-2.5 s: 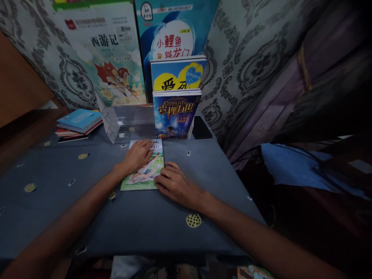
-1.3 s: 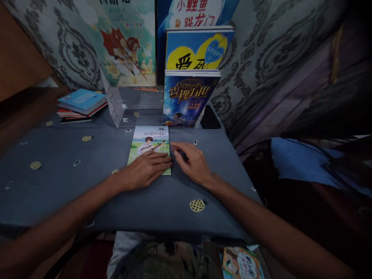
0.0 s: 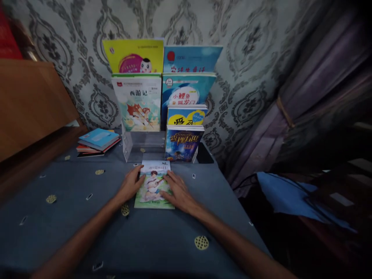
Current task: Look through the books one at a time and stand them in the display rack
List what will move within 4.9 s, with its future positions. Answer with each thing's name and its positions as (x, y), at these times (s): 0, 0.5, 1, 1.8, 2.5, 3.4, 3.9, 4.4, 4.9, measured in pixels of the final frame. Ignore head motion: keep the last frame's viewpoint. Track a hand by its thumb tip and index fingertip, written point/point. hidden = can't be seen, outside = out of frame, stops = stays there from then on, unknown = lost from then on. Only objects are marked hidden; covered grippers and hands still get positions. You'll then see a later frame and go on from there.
book with guitar-playing boy on cover: (155, 183) (155, 183) (155, 183) (153, 182) (146, 165) (148, 169) (143, 166) (138, 164) (136, 149)
left hand: (145, 175)/(145, 166) (138, 166)/(136, 163) (136, 166)/(136, 164) (141, 165)/(142, 166) (121, 152)/(132, 158) (126, 165)/(133, 162) (123, 162)/(129, 164) (118, 158)/(122, 166) (115, 145)/(118, 152)
right hand: (160, 193)/(161, 176) (159, 190)/(160, 174) (158, 191)/(160, 172) (165, 180)/(170, 165) (160, 172)/(156, 165) (161, 180)/(157, 176) (160, 174)/(155, 170) (155, 167)/(150, 159) (153, 155)/(149, 146)

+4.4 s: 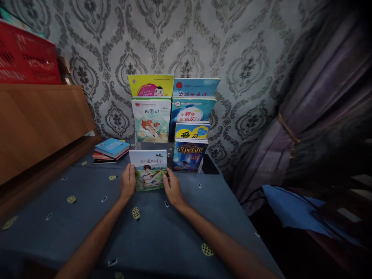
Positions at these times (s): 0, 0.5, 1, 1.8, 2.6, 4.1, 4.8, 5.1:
book with guitar-playing boy on cover: (149, 170) (148, 157) (149, 134) (149, 131) (150, 137) (150, 136) (149, 142) (149, 142)
left hand: (133, 164)/(135, 172) (132, 153)/(133, 160) (131, 129)/(132, 138) (134, 127)/(135, 134) (136, 134)/(137, 133) (137, 133)/(137, 136) (135, 137)/(136, 138) (134, 142)/(134, 140)
right hand: (164, 175)/(160, 167) (163, 163)/(159, 156) (166, 140)/(162, 133) (162, 137)/(159, 134) (164, 142)/(165, 134) (162, 146)/(160, 138) (162, 152)/(160, 143) (157, 165)/(152, 157)

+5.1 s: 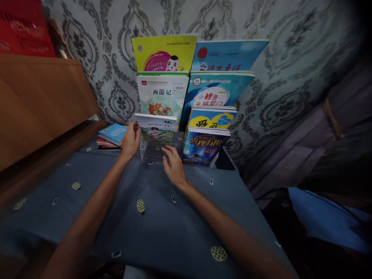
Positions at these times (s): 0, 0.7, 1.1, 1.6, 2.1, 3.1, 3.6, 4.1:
book with girl on cover and blue back: (116, 133) (116, 133) (118, 132) (115, 144) (117, 145) (144, 206) (166, 195) (174, 193)
left hand: (139, 130)/(140, 127) (122, 141)/(118, 141) (121, 144)/(120, 142) (107, 159)/(111, 150) (116, 158)/(117, 148) (114, 223)/(138, 212) (140, 193)/(158, 192) (168, 204)/(165, 182)
right hand: (165, 157)/(159, 148) (163, 185)/(155, 179) (163, 185)/(155, 181) (163, 186)/(154, 182) (162, 187)/(155, 183) (168, 182)/(162, 177) (174, 191)/(168, 187) (180, 178)/(175, 171)

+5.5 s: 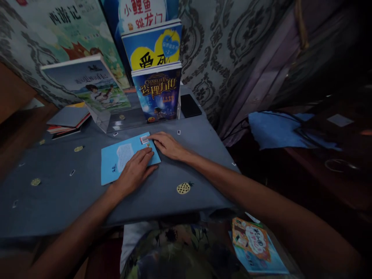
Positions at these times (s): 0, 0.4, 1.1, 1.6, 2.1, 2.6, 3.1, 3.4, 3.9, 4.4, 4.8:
left hand: (156, 165)/(157, 153) (156, 164)/(156, 155) (153, 161)/(154, 158) (151, 159)/(153, 160) (153, 162)/(154, 161) (114, 148)/(120, 147) (105, 155)/(113, 150) (99, 164)/(108, 156) (101, 171)/(112, 164) (111, 187)/(123, 181) (112, 186)/(123, 181)
right hand: (155, 141)/(145, 139) (159, 152)/(150, 151) (160, 150)/(151, 150) (161, 148)/(152, 149) (155, 164)/(149, 159) (159, 151)/(156, 153) (158, 147)/(155, 146) (142, 163)/(138, 158) (131, 173)/(125, 165) (131, 173)/(125, 166) (114, 170)/(107, 169)

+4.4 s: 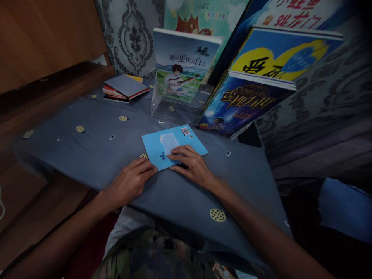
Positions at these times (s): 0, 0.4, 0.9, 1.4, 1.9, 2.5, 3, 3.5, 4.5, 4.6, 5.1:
book with girl on cover and blue back: (173, 146) (173, 146) (173, 146) (173, 146) (174, 146) (176, 150) (181, 148) (194, 138) (167, 153) (167, 155) (170, 151)
left hand: (148, 172)/(160, 172) (150, 171)/(160, 172) (148, 170)/(158, 172) (146, 166)/(156, 168) (148, 139)/(149, 134) (153, 136)/(156, 137) (160, 126)/(163, 127) (175, 114)/(159, 127) (183, 135)/(189, 133) (183, 136)/(191, 135) (198, 160)/(201, 159)
right hand: (169, 168)/(165, 158) (153, 156)/(145, 150) (158, 159)/(143, 155) (165, 176)/(152, 172) (162, 178)/(153, 174) (153, 190)/(158, 156) (188, 167)/(181, 149) (242, 129)/(221, 126) (196, 149)/(190, 140) (196, 149)/(190, 139) (206, 141)/(200, 133)

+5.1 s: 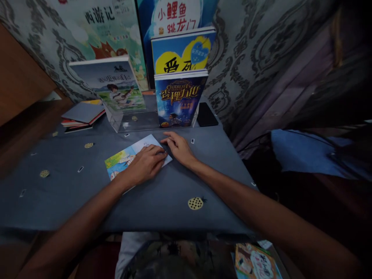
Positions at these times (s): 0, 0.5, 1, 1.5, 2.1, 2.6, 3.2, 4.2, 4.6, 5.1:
left hand: (163, 161)/(168, 157) (166, 163)/(166, 161) (165, 161)/(165, 160) (167, 162)/(164, 162) (141, 148)/(140, 145) (136, 144)/(132, 146) (141, 146)/(139, 146) (132, 190)/(137, 183) (134, 188)/(135, 178) (143, 182)/(147, 174)
right hand: (166, 139)/(160, 134) (173, 142)/(166, 139) (172, 143)/(165, 141) (170, 150)/(161, 150) (166, 155)/(161, 155) (164, 141)/(154, 137) (158, 173)/(149, 171) (160, 177)/(150, 177) (161, 173)/(149, 172) (163, 171)/(150, 167)

